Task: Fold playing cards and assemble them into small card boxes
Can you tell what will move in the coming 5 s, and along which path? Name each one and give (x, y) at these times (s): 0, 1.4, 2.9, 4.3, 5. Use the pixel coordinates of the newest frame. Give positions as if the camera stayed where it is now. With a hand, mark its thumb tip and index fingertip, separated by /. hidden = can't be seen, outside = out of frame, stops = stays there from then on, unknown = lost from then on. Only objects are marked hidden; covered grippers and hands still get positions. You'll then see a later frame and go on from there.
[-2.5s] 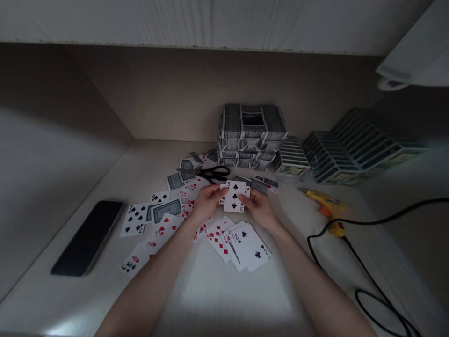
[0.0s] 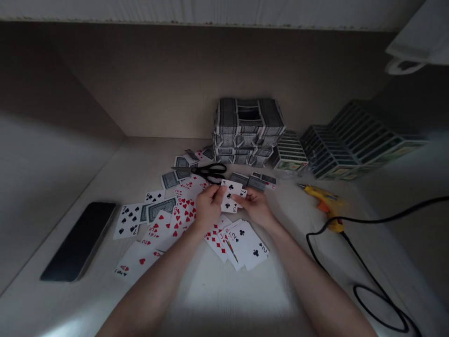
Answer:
pair of crossed playing cards with three of clubs on top: (232, 197) (230, 198) (232, 197) (236, 204) (237, 205)
left hand: (225, 189)/(221, 200) (221, 186)/(219, 198) (227, 190)/(220, 205) (231, 197)/(230, 202) (232, 197)/(229, 205)

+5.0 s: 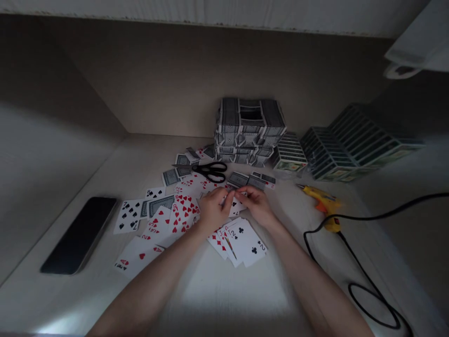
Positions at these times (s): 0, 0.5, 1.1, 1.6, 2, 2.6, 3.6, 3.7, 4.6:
pair of crossed playing cards with three of clubs on top: (236, 203) (236, 203) (234, 202) (232, 199) (233, 202) (232, 202) (230, 192) stops
left hand: (232, 195)/(228, 203) (232, 196)/(227, 205) (226, 193)/(225, 201) (225, 189)/(223, 197) (231, 189)/(225, 193) (230, 187)/(226, 193) (229, 188)/(226, 190) stops

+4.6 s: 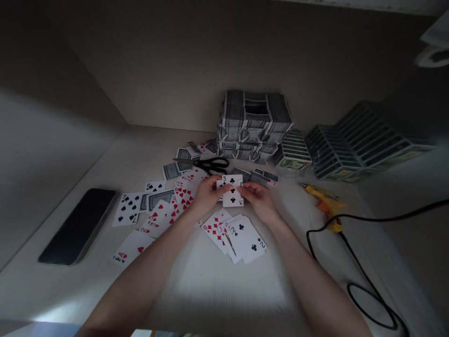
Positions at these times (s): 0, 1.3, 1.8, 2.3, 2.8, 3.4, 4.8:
left hand: (232, 186)/(228, 185) (227, 185)/(225, 183) (225, 187)/(226, 185) (226, 189)/(229, 185) (223, 188)/(224, 189) (224, 189)/(225, 187) (229, 181)/(230, 177)
right hand: (239, 189)/(239, 188) (242, 189)/(245, 191) (233, 201)/(230, 202) (243, 191)/(239, 197) (235, 202)/(228, 192) (233, 204)/(226, 194) (241, 187)/(239, 196)

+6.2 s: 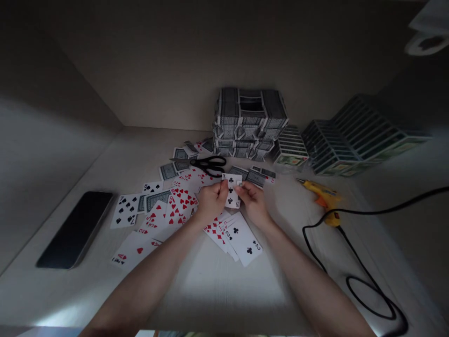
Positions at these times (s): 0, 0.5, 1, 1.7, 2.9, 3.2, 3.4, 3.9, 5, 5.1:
pair of crossed playing cards with three of clubs on top: (232, 191) (233, 189) (231, 191) (230, 194) (227, 204) (227, 198) (226, 194) (226, 196) (230, 198) (230, 198)
left hand: (228, 183)/(223, 200) (229, 181)/(230, 181) (225, 181)/(227, 180) (225, 183)/(225, 183) (223, 193)/(231, 197) (224, 188)/(230, 182) (230, 184)/(229, 187) (227, 181)/(227, 190) (230, 189)/(228, 194) (230, 190)/(229, 193)
right hand: (236, 187)/(234, 191) (241, 183)/(237, 181) (241, 184)/(238, 179) (238, 186)/(238, 183) (234, 192)/(233, 201) (237, 186)/(235, 194) (233, 186)/(229, 190) (232, 189)/(226, 191) (231, 191)/(230, 199) (231, 191)/(229, 199)

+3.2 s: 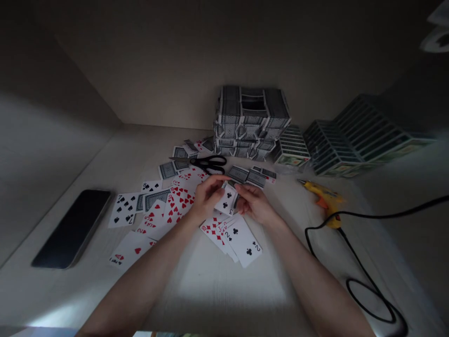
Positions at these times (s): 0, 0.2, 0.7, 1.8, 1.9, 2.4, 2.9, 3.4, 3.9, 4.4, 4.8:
pair of crossed playing cards with three of clubs on top: (227, 198) (226, 194) (226, 197) (231, 198) (231, 198) (230, 199) (227, 198) (232, 192) (233, 189) (229, 179) (230, 182)
left hand: (225, 189)/(230, 183) (230, 184)/(229, 187) (228, 181)/(227, 190) (230, 189)/(228, 194) (230, 190)/(229, 194) (228, 189)/(227, 191) (224, 185)/(225, 191) (229, 190)/(236, 184) (229, 190)/(235, 184) (229, 181)/(224, 181) (229, 184)/(226, 185)
right hand: (237, 186)/(235, 194) (233, 187)/(230, 191) (232, 190)/(227, 191) (232, 191)/(230, 200) (231, 191)/(229, 199) (231, 191)/(226, 196) (232, 194)/(224, 193) (237, 188)/(233, 187) (239, 187)/(234, 186) (242, 181)/(241, 186) (241, 183)/(239, 175)

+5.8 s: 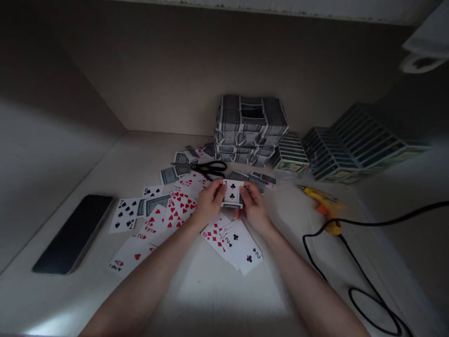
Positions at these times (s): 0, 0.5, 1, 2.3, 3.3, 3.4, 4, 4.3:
pair of crossed playing cards with three of clubs on top: (233, 194) (230, 196) (227, 197) (224, 203) (225, 209) (225, 208) stops
left hand: (225, 187)/(228, 185) (223, 188)/(226, 187) (220, 190)/(222, 189) (220, 191)/(223, 193) (227, 193)/(224, 200) (224, 188)/(224, 194) (232, 193)/(229, 196) (229, 190)/(227, 198)
right hand: (239, 188)/(238, 187) (237, 190)/(237, 191) (234, 193)/(234, 193) (233, 197)/(233, 195) (230, 198)/(221, 206) (229, 198)/(222, 206) (228, 198)/(226, 207) (227, 199)/(226, 207)

